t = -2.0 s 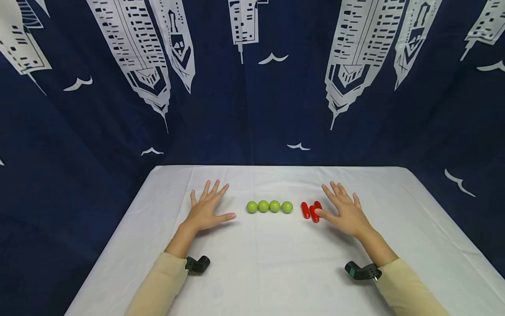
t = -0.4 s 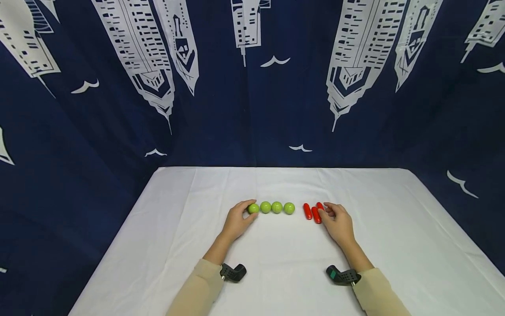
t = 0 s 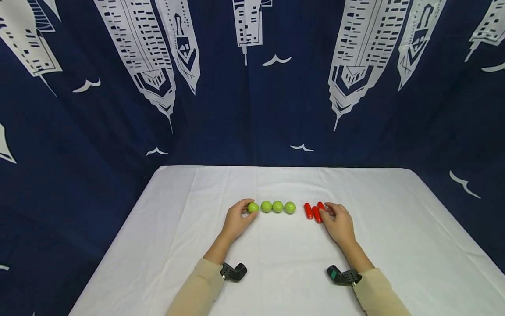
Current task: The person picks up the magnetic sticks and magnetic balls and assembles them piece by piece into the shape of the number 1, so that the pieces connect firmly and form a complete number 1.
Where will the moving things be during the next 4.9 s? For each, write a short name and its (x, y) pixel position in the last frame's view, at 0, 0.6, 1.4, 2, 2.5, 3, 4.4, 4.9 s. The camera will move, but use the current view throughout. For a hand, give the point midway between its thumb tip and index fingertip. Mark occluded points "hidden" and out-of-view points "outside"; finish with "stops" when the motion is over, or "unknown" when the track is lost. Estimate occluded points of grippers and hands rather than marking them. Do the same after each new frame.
green magnetic ball: (253, 207) (252, 208) (252, 205) (253, 197) (254, 193) stops
red magnetic stick: (322, 208) (322, 209) (325, 205) (323, 198) (314, 195) (293, 199) (263, 205) (261, 206)
left hand: (261, 207) (261, 208) (259, 205) (261, 196) (261, 192) stops
right hand: (328, 207) (330, 208) (333, 207) (332, 198) (322, 196) (300, 200) (270, 207) (268, 208)

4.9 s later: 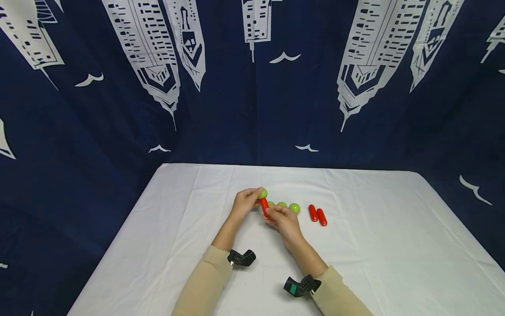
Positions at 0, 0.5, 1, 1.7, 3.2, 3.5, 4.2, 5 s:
left hand: (267, 190) (264, 190) (267, 203) (269, 205) (263, 209) stops
right hand: (272, 209) (270, 208) (270, 208) (269, 209) (281, 193) (275, 194) (274, 207) (274, 208)

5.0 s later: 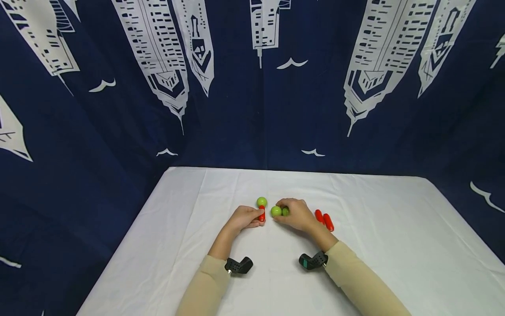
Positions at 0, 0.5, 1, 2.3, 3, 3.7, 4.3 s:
green magnetic ball: (276, 212) (278, 202) (276, 201) (268, 225) (265, 227) (268, 227) (267, 223)
left hand: (270, 214) (270, 215) (270, 215) (270, 215) (271, 216) (274, 228) (274, 228)
right hand: (280, 212) (282, 202) (280, 203) (271, 225) stops

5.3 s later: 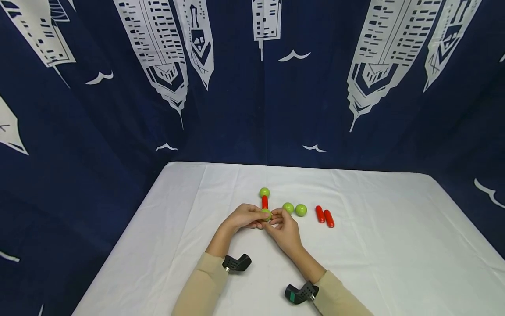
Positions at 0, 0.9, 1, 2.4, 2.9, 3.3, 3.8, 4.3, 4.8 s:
red magnetic stick: (329, 219) (329, 219) (329, 219) (329, 219) (329, 216) (334, 217) (337, 212) (326, 212) (301, 221)
right hand: (272, 218) (275, 218) (277, 218) (337, 206) (335, 212) (338, 216) (341, 211) (331, 207) (307, 216)

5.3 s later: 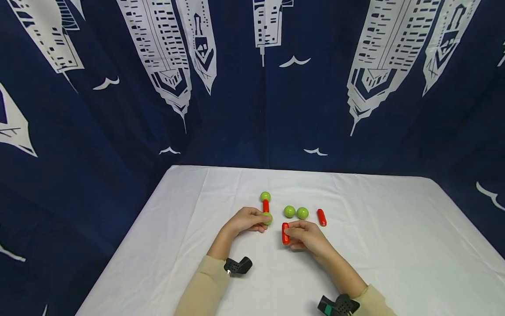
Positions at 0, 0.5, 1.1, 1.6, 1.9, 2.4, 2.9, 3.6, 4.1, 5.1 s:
red magnetic stick: (286, 233) (273, 234) (268, 233) (267, 232) (266, 231) (267, 231) (268, 231) (268, 225) stops
right hand: (290, 229) (277, 230) (273, 229) (272, 228) (273, 229) (273, 230) (273, 229) (274, 229) (276, 228) (286, 210)

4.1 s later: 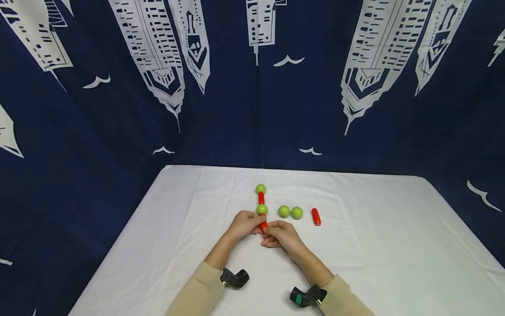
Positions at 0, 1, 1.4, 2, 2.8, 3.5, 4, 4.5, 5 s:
green magnetic ball: (284, 211) (284, 211) (284, 211) (283, 210) (284, 209) (282, 205) (278, 211) (273, 220) (271, 226)
right hand: (270, 228) (281, 209) (287, 198) (286, 206) (285, 209) (284, 204) (281, 211) (276, 220) (273, 226)

